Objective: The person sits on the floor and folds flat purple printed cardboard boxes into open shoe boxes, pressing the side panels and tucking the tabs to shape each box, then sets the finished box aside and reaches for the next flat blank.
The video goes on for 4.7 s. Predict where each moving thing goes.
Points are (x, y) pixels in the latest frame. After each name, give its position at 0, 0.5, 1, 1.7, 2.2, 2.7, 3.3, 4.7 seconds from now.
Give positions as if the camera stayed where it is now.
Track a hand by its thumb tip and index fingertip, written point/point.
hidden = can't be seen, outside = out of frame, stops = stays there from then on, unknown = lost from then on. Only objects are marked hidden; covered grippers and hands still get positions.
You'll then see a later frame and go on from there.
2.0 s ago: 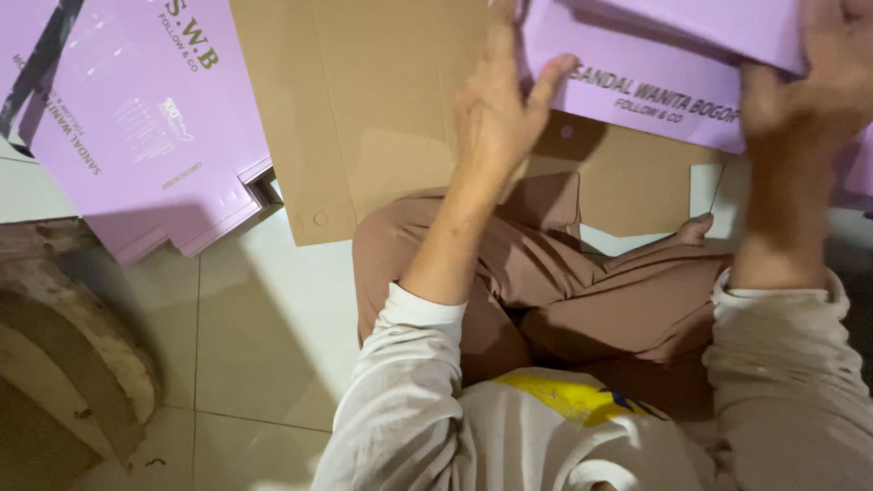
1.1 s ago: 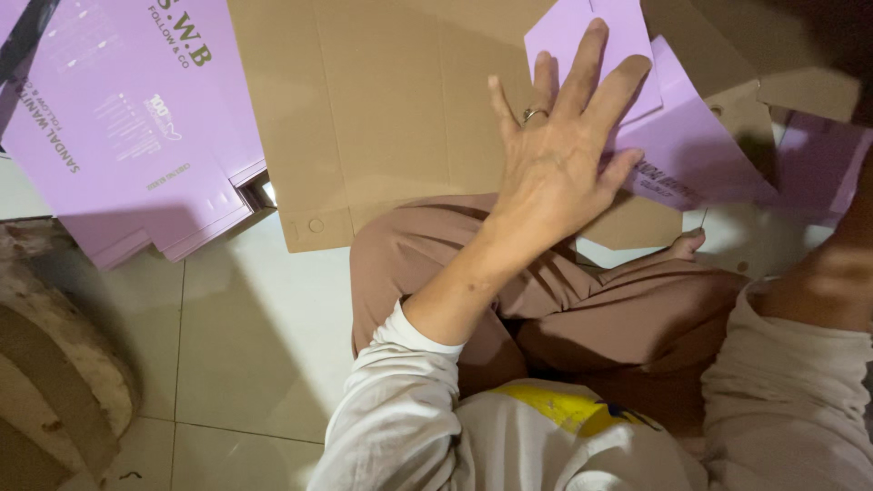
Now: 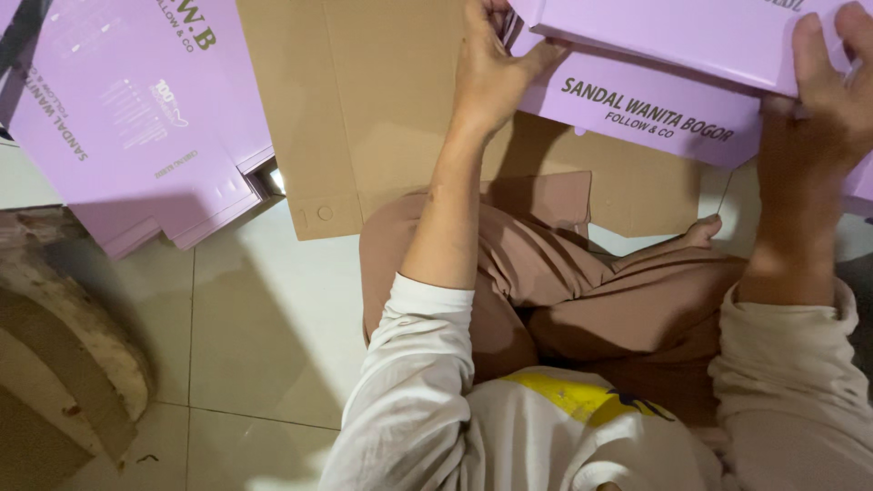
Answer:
purple printed shoe box: (668, 61) (803, 49) outside outside outside outside outside outside
left hand: (563, 46)/outside (683, 19)/outside outside unknown
right hand: (790, 81)/(802, 40) outside outside outside outside outside outside outside

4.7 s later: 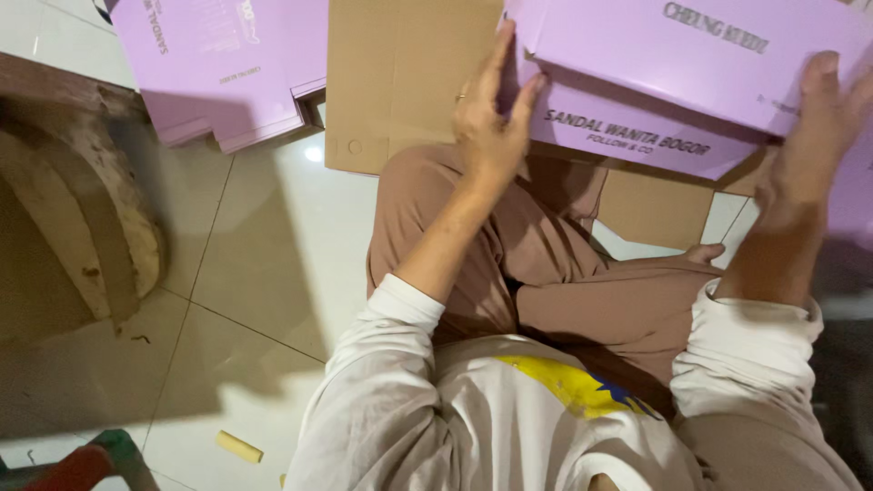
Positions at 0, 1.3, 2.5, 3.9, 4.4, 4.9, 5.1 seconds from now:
purple printed shoe box: (668, 68) (484, 94) (526, 155) (494, 74) (503, 50) (529, 44) (532, 48)
left hand: (538, 80)/(499, 29) (388, 81)/(354, 29) (403, 129)/(407, 114) (409, 58)/(393, 60) (425, 34)/(408, 30) (450, 36)/(441, 41) (451, 47)/(443, 51)
right hand: (821, 69)/(871, 36) (569, 147)/(574, 116) (538, 213)/(601, 170) (505, 163)/(538, 114) (499, 145)/(535, 80) (505, 137)/(553, 67) (496, 140)/(546, 67)

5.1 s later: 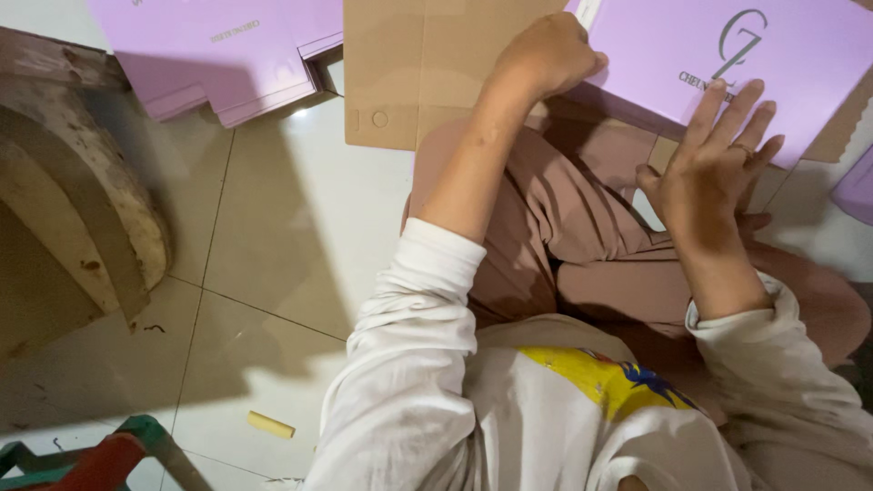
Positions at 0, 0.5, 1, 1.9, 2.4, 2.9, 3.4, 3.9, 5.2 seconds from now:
purple printed shoe box: (716, 68) (717, 81) (701, 66) (763, 164) (744, 211) (678, 125) (661, 132) (656, 121) (573, 143)
left hand: (598, 63)/(577, 62) (636, 12)/(608, 5) unknown
right hand: (630, 173)/(728, 91) (729, 123)/(836, 69) (718, 99)/(815, 49) outside/(831, 53) (787, 121)/(742, 98) (758, 110)/(719, 101) (757, 138)/(800, 115) (600, 137)/(645, 77) (727, 177)/(740, 120)

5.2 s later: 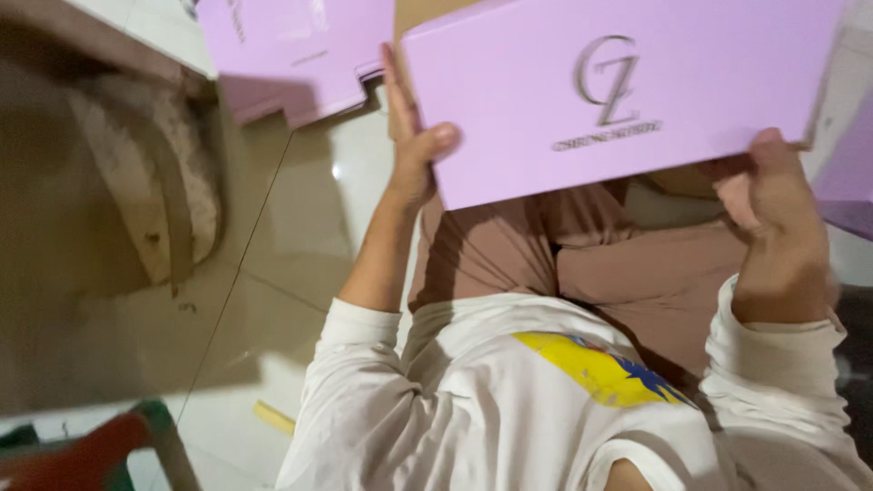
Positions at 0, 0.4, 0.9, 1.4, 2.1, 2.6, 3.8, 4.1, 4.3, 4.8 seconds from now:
purple printed shoe box: (614, 95) (261, 184) (265, 190) (222, 197) stops
brown and purple cardboard box blank: (423, 11) (423, 11) (423, 11) (423, 11) (612, 53) (613, 48) (623, 24) (608, 16) (605, 11) (594, 17)
left hand: (445, 141)/(386, 67) (273, 263)/(246, 286) (313, 218)/(253, 192) (321, 202)/(257, 158) (590, 160)/(606, 132) (604, 178)/(585, 141) (603, 10)/(592, 0) (624, 105)/(659, 78) (624, 100)/(642, 94) (595, 84)/(598, 71)
right hand: (776, 121)/(778, 85) (745, 86)/(745, 57) (718, 130)/(744, 95) (662, 195)/(676, 111) (637, 171)/(673, 87) (632, 158)/(675, 73) (629, 142)/(655, 96) (634, 140)/(662, 119) (691, 98)/(708, 78) (735, 77)/(734, 70)

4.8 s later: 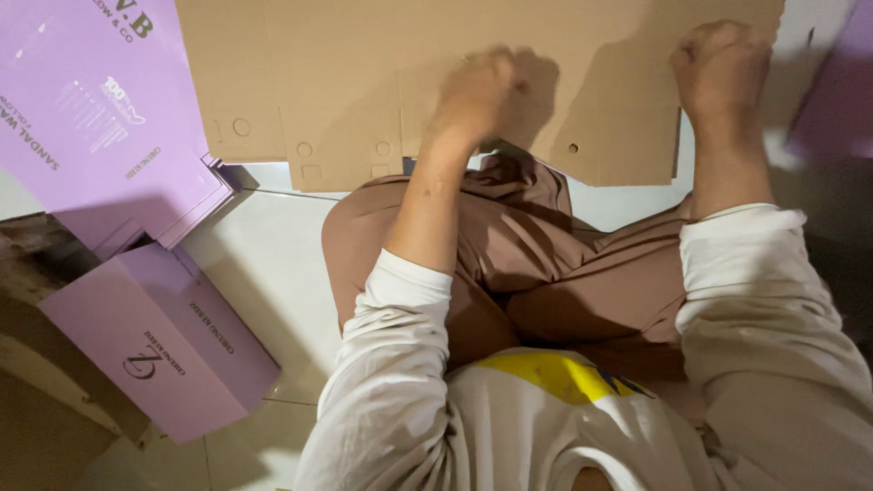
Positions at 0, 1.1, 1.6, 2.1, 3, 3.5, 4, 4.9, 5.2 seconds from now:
brown and purple cardboard box blank: (477, 55) (475, 51) (475, 51) (471, 49) (464, 50) outside (601, 35) (613, 77) (620, 80)
left hand: (512, 94)/(511, 77) (608, 58)/(610, 43) (613, 109)/(643, 48) (557, 140)/(583, 107) (543, 52)/(525, 5) (568, 55)/(548, 84) (460, 19)/outside (491, 77)/outside (493, 71)/outside
right hand: (679, 48)/(677, 38) (638, 72)/(647, 61) (689, 47)/(709, 26) (700, 116)/(727, 52) (635, 43)/outside outside outside (782, 14)/outside (788, 12)/outside

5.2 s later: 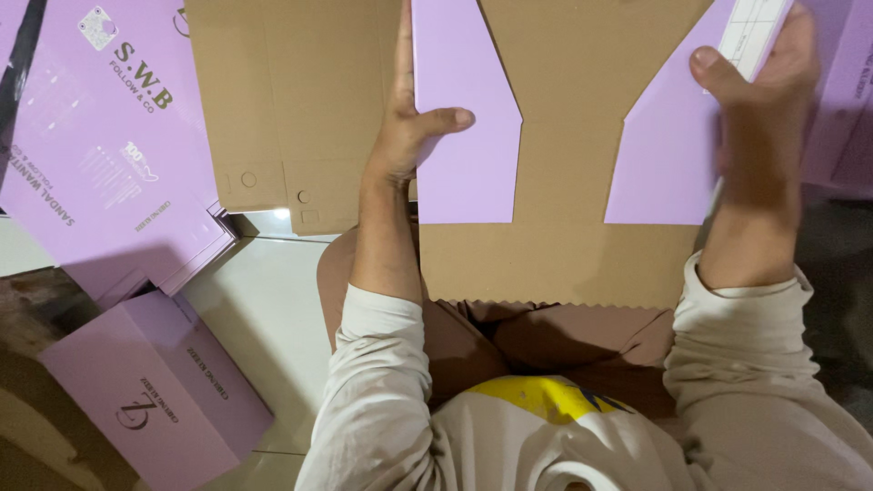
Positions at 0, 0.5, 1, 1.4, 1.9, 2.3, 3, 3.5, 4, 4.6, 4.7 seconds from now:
brown and purple cardboard box blank: (573, 123) (564, 124) (542, 128) (534, 110) (551, 99) (554, 96) (526, 87) (514, 88) (511, 63) (527, 53) (524, 57)
left hand: (464, 121)/(424, 11) (381, 51)/(393, 6) (426, 127)/(403, 40) (362, 107)/(344, 42) (410, 93)/(434, 50) (457, 95)/(440, 86) (429, 88)/(398, 87) (420, 95)/(394, 42) (547, 122)/(539, 48) (493, 103)/(459, 84) (505, 119)/(482, 102)
right hand: (705, 64)/(736, 15) (733, 85)/(738, 42) (572, 215)/(580, 119) (531, 250)/(502, 166) (611, 167)/(566, 120) (609, 152)/(598, 113) (608, 111)/(616, 107) (583, 109)/(632, 86) (567, 101)/(561, 94) (597, 108)/(607, 63) (570, 103)/(600, 63)

